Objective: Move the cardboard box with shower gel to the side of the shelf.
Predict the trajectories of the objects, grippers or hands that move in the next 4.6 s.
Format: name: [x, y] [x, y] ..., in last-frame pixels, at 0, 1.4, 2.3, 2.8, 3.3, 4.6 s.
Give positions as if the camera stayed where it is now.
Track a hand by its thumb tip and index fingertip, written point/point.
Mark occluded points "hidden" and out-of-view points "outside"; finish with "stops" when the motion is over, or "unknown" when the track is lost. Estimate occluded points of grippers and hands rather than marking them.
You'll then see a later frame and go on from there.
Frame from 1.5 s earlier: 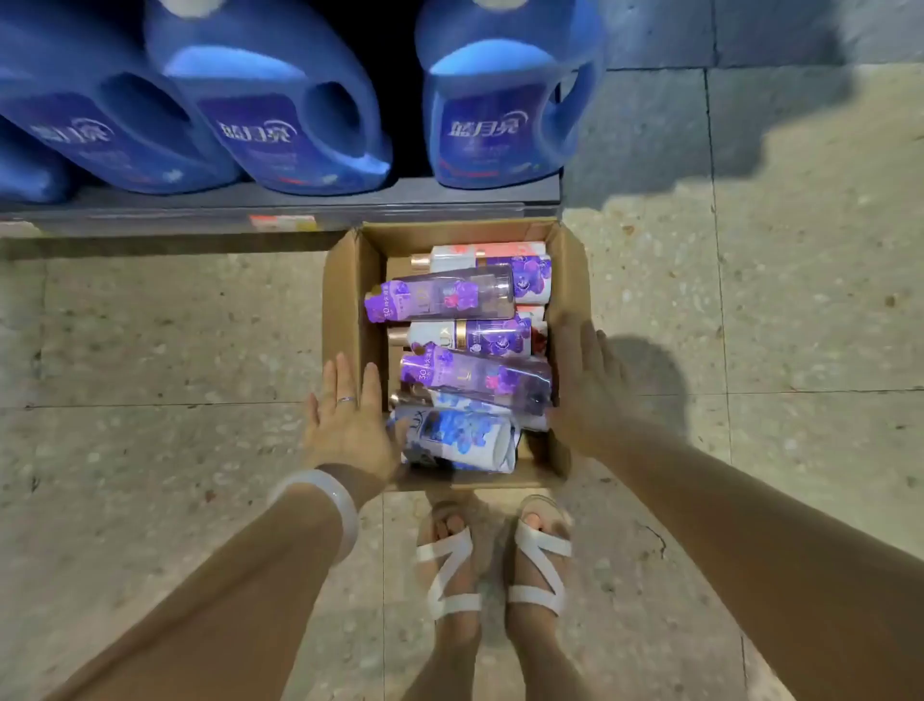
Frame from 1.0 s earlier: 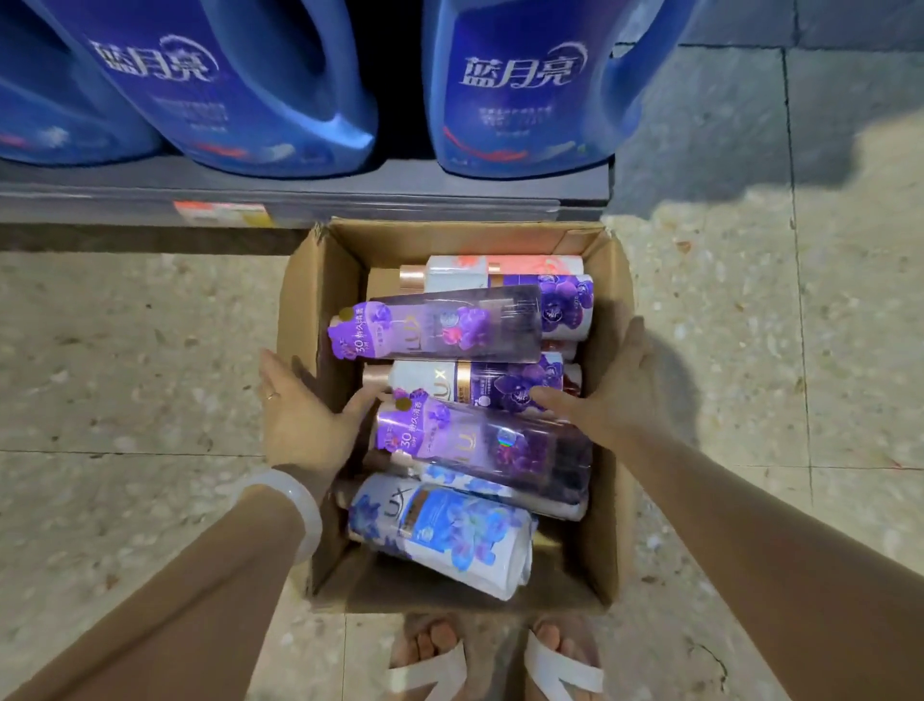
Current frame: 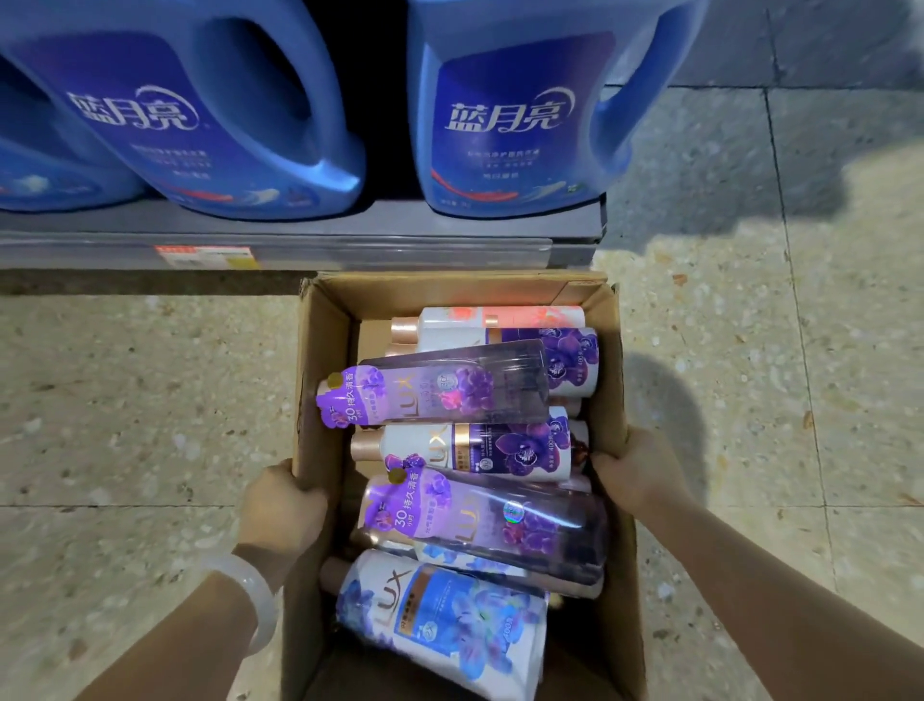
clear purple LUX pump bottle: [436, 387] hidden hidden hidden hidden outside
white and purple LUX bottle: [465, 447] hidden hidden hidden hidden outside

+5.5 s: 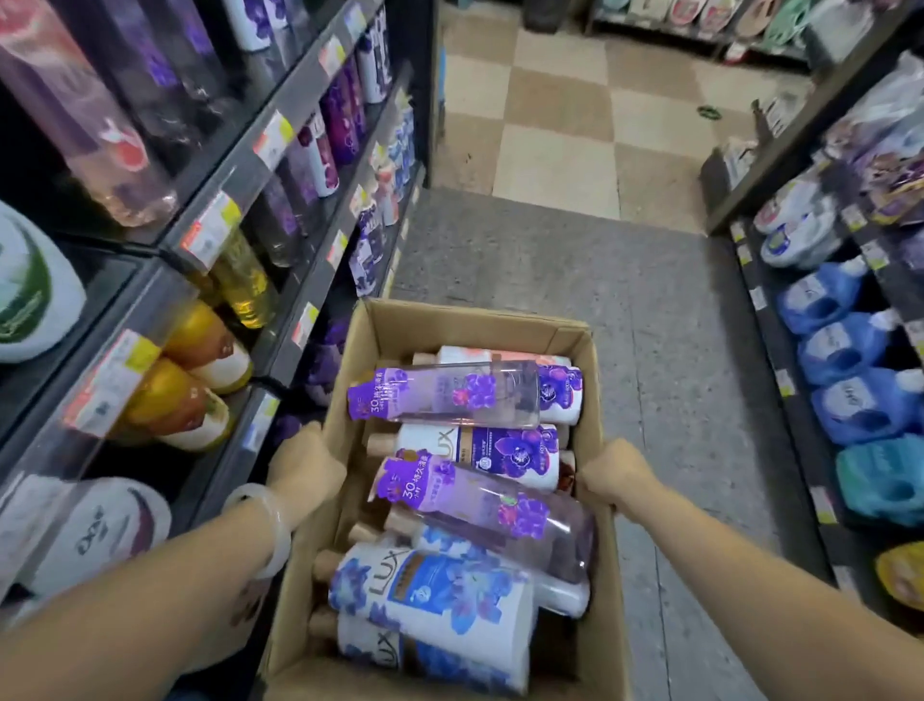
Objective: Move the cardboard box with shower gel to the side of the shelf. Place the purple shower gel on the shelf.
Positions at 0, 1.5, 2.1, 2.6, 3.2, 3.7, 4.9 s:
open cardboard box: [462, 506] [422, 438] stops
clear purple LUX pump bottle: [485, 512] [429, 452] [427, 421] [427, 421] [422, 443] [428, 435] [363, 222]
clear purple LUX pump bottle: [448, 393] [417, 408] [418, 394] [418, 394] [414, 403] [418, 402] [417, 176]
blue and white LUX bottle: [430, 595] [417, 428] [409, 365] [409, 365] [409, 365] [409, 365] hidden
blue and white LUX bottle: [484, 561] [426, 472] hidden hidden [420, 451] [420, 451] hidden
white and purple LUX bottle: [469, 449] [427, 431] [430, 416] stops
white and purple LUX bottle: [549, 390] [460, 401] [451, 393] stops
left hand: [326, 460]/[319, 445] [376, 433]/[362, 426] [406, 411]/[395, 407] [433, 392]/[419, 406] [448, 435]/[424, 460] [450, 426]/[424, 455] [405, 221]/[377, 237]
right hand: [559, 456]/[582, 473] [469, 438]/[476, 441] [459, 383]/[463, 387] [445, 359]/[451, 363] [431, 419]/[421, 389] [433, 417]/[422, 393] [425, 213]/[424, 183]

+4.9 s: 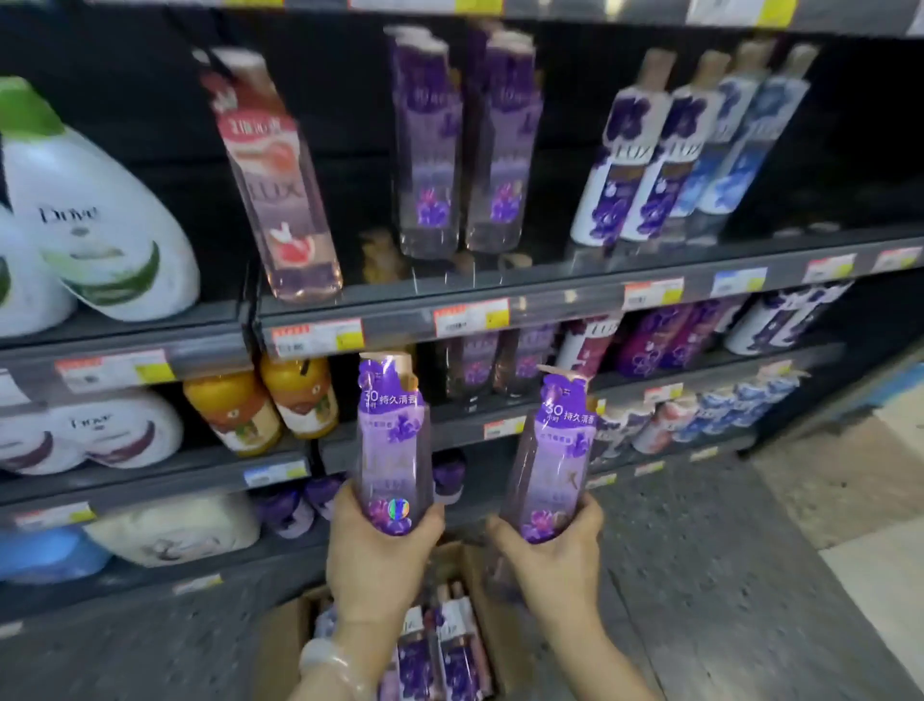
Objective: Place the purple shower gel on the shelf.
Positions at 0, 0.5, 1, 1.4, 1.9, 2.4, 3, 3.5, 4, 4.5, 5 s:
clear purple LUX pump bottle: [393, 463] [348, 182] outside outside [358, 18] [446, 230] [429, 227] [414, 218] [415, 193] [423, 169] [427, 184]
clear purple LUX pump bottle: [552, 477] [645, 245] [730, 25] [702, 48] [671, 182] [555, 225] [523, 193] [501, 188] [505, 184] [507, 178] [515, 178]
left hand: [444, 507]/[387, 489] [467, 289]/[324, 215] [462, 58]/outside [377, 60]/outside [486, 131]/[299, 27] [525, 265]/[419, 243] [486, 260]/[413, 244] [466, 253]/[403, 240] [471, 232]/[401, 213] [471, 211]/[398, 189] [471, 227]/[397, 202]
right hand: [485, 525]/[555, 492] [536, 299]/[687, 247] [554, 105]/outside [522, 136]/[766, 27] [591, 241]/[698, 177] [527, 280]/[570, 227] [489, 236]/[539, 195] [468, 237]/[516, 193] [465, 254]/[524, 191] [469, 262]/[528, 198] [466, 254]/[521, 202]

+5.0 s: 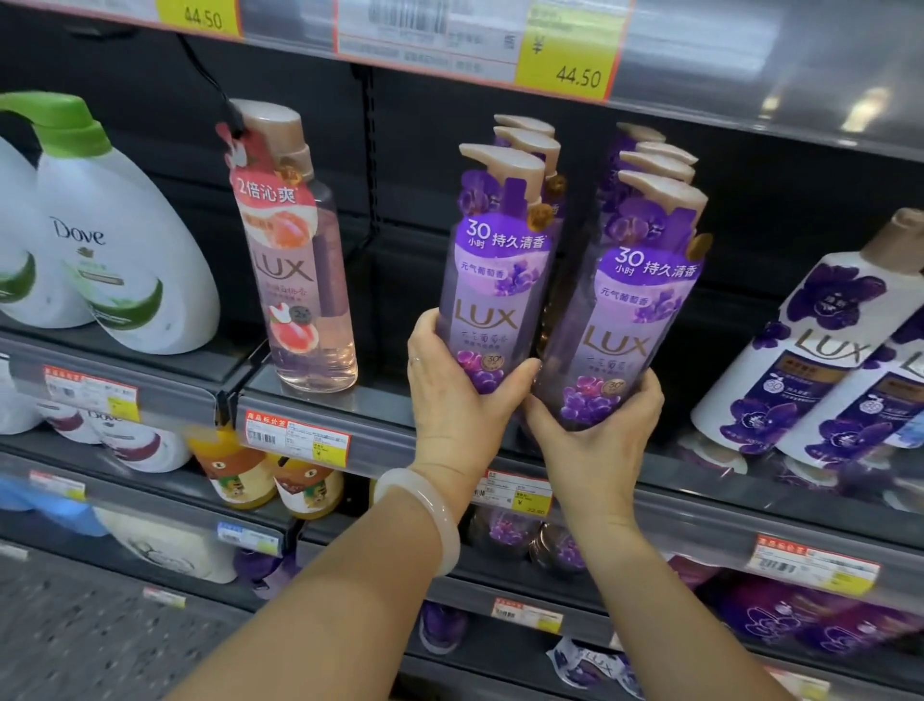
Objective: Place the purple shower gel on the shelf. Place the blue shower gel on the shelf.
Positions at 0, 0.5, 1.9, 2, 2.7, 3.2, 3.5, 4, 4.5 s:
left hand: [533, 367]/[447, 306] [534, 372]/[458, 304] outside outside outside outside outside outside outside
right hand: [517, 398]/[623, 352] [522, 395]/[626, 352] outside outside outside outside outside outside outside

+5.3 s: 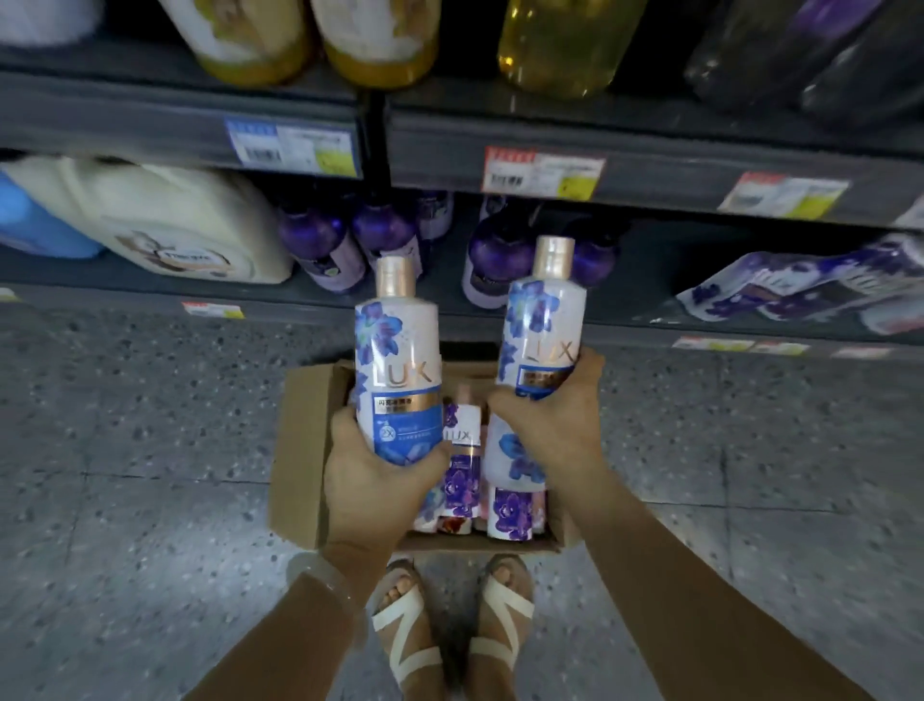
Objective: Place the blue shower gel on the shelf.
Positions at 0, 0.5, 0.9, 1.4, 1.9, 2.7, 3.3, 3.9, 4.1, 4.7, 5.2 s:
blue and white LUX bottle: [534, 369] outside hidden hidden hidden hidden hidden hidden hidden hidden hidden
left hand: [446, 447]/[387, 405] [760, 331]/[621, 182] unknown
right hand: [485, 390]/[542, 342] [865, 328]/outside unknown

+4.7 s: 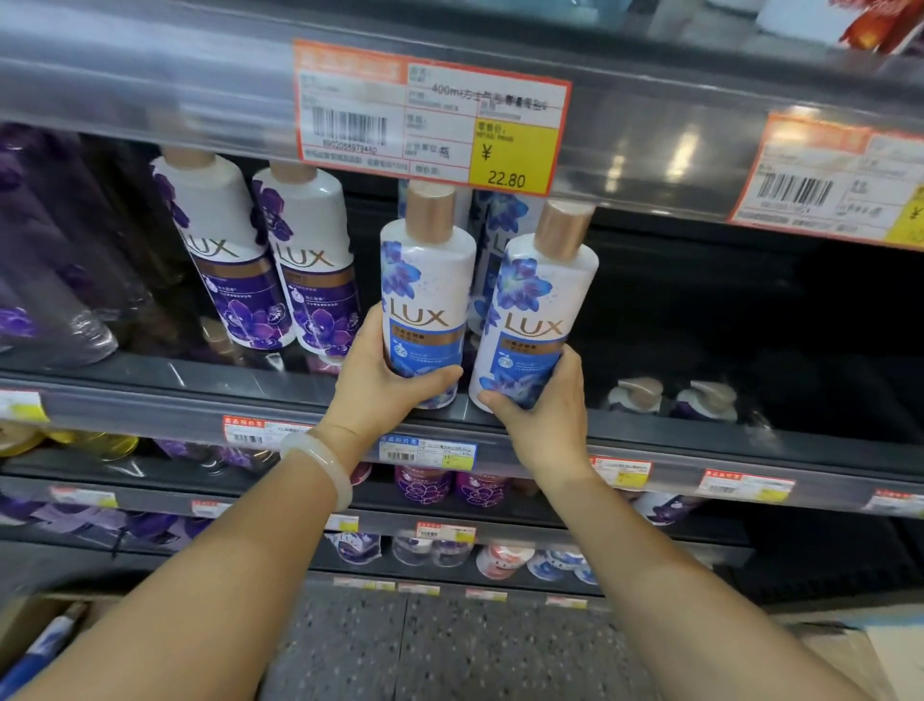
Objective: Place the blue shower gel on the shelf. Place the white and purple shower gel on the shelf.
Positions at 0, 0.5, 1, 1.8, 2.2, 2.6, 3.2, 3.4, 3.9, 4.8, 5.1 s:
blue and white LUX bottle: [426, 304] [425, 302] [427, 297] [433, 269] [431, 274] [417, 272] hidden hidden hidden hidden hidden
blue and white LUX bottle: [531, 318] [532, 313] [527, 309] [520, 280] [518, 282] [506, 290] hidden hidden hidden hidden hidden
left hand: [454, 372]/[422, 305] [456, 377]/[413, 318] [458, 366]/[411, 329] [459, 334]/[410, 301] [461, 368]/[392, 302] [348, 437]/[300, 370] outside outside outside outside/[100, 685] outside/[85, 680]
right hand: [480, 394]/[530, 344] [478, 391]/[532, 344] [477, 384]/[532, 337] [472, 349]/[528, 311] [475, 367]/[550, 313] [367, 432]/[398, 356] outside outside outside/[10, 675] outside/[188, 694] outside

